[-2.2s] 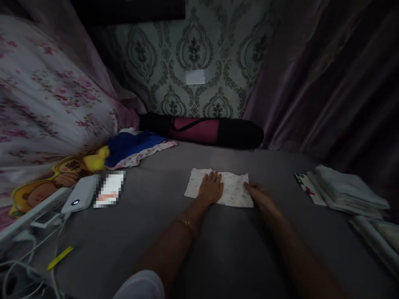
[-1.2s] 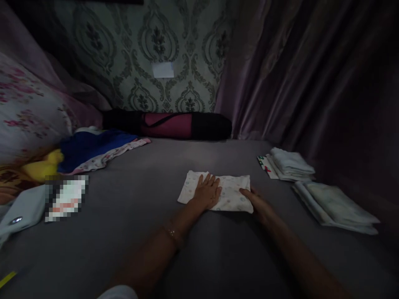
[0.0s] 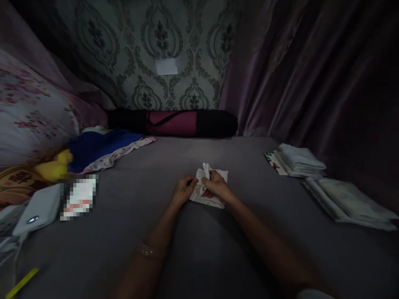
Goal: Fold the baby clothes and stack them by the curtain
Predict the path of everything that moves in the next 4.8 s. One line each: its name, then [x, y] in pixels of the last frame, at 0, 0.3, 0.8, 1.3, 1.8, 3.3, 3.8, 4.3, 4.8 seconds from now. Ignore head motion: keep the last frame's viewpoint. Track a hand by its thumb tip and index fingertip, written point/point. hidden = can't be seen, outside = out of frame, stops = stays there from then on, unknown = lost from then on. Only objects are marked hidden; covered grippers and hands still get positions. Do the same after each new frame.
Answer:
white patterned baby garment: [210, 188] [207, 186] [208, 186] [208, 186] [208, 186] [210, 187] [209, 172] [217, 187] [213, 186]
left hand: [196, 180]/[198, 182] [193, 174]/[194, 186] [196, 181]/[193, 174] [193, 183]/[194, 175] [183, 179]/[187, 176] [208, 184]/[202, 184] [214, 166]/[205, 153] [232, 178]/[226, 183] [237, 189]/[228, 176]
right hand: [201, 179]/[205, 174] [195, 177]/[198, 174] [204, 179]/[207, 168] [203, 182]/[206, 172] [189, 183]/[194, 170] [227, 172]/[223, 167] [241, 168]/[236, 168] stops

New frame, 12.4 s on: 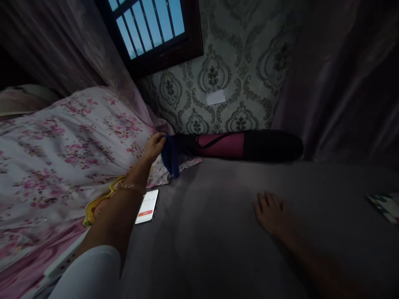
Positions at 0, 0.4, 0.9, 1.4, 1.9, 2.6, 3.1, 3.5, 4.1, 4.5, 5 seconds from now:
blue Pepsi T-shirt: [171, 155] [197, 177] [206, 210] [242, 221] [254, 248] [260, 249] [253, 249] [245, 242] [258, 240] [287, 253] [277, 230]
left hand: [167, 137]/[167, 137] [191, 142]/[189, 140] [208, 178]/[203, 180] [211, 204]/[211, 194] [238, 222]/[237, 219] [259, 224]/[249, 223] [258, 232]/[257, 230] [208, 220]/[211, 208] [218, 223]/[218, 209] [229, 238]/[231, 212] unknown
right hand: [257, 203]/[260, 195] [258, 204]/[259, 196] [217, 205]/[216, 201] [266, 198]/[261, 195] [277, 235]/[269, 221] [303, 247]/[283, 227] [268, 237]/[260, 224] [272, 235]/[262, 226] [307, 232]/[298, 222] outside/[386, 244] unknown

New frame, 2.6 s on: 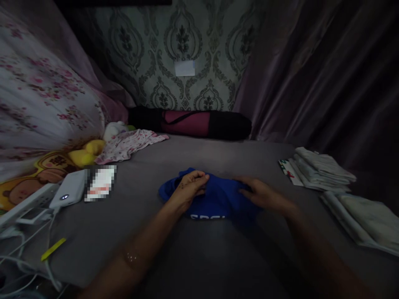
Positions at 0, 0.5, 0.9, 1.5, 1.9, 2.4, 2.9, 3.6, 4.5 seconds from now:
blue Pepsi T-shirt: [212, 198] [206, 198] [202, 195] [210, 189] [226, 188] [222, 174] [220, 172] [224, 178] [213, 177]
left hand: [212, 177]/[206, 179] [210, 182]/[210, 182] [171, 182]/[175, 174] [179, 180]/[180, 170] [182, 170]/[188, 159] unknown
right hand: [238, 189]/[229, 180] [218, 187]/[213, 180] [220, 184]/[215, 180] [241, 175]/[237, 172] [290, 171]/[273, 164] unknown

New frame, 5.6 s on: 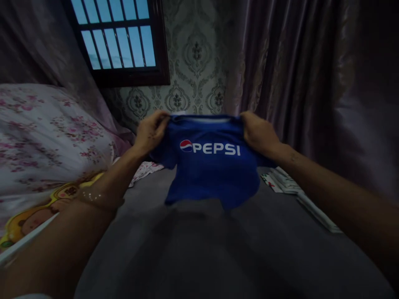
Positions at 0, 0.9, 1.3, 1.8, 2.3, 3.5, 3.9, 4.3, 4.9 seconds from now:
blue Pepsi T-shirt: [211, 164] [208, 170] [206, 168] [207, 170] [204, 210] stops
left hand: [174, 129]/[176, 128] [179, 132]/[178, 133] [174, 126]/[174, 124] [149, 97]/[152, 93] [179, 153]/[180, 154] [189, 173]/[187, 174] [175, 177]/[172, 178] [172, 183]/[171, 185] [173, 177]/[172, 177]
right hand: [243, 125]/[236, 123] [230, 134]/[224, 130] [226, 119]/[223, 120] [258, 93]/[251, 93] [224, 145]/[223, 147] [216, 171]/[217, 174] [232, 175]/[234, 180] [236, 175]/[235, 178] [238, 175]/[238, 174]

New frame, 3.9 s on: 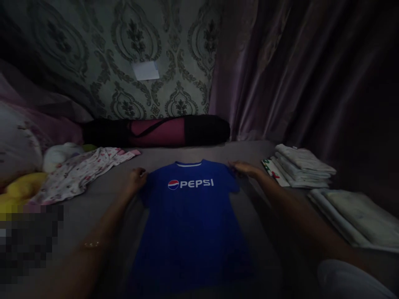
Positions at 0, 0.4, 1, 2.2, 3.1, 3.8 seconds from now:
blue Pepsi T-shirt: [191, 216] [194, 213] [194, 213] [191, 221] [190, 219] [190, 224]
left hand: [149, 173]/[147, 172] [146, 181]/[144, 184] [145, 173]/[145, 172] [129, 272]/[129, 262] [132, 286]/[136, 258] outside/[134, 278]
right hand: [228, 164]/[230, 171] [233, 164]/[232, 167] [235, 164]/[235, 161] [252, 258]/[251, 251] [254, 265]/[245, 243] [268, 275]/[244, 257]

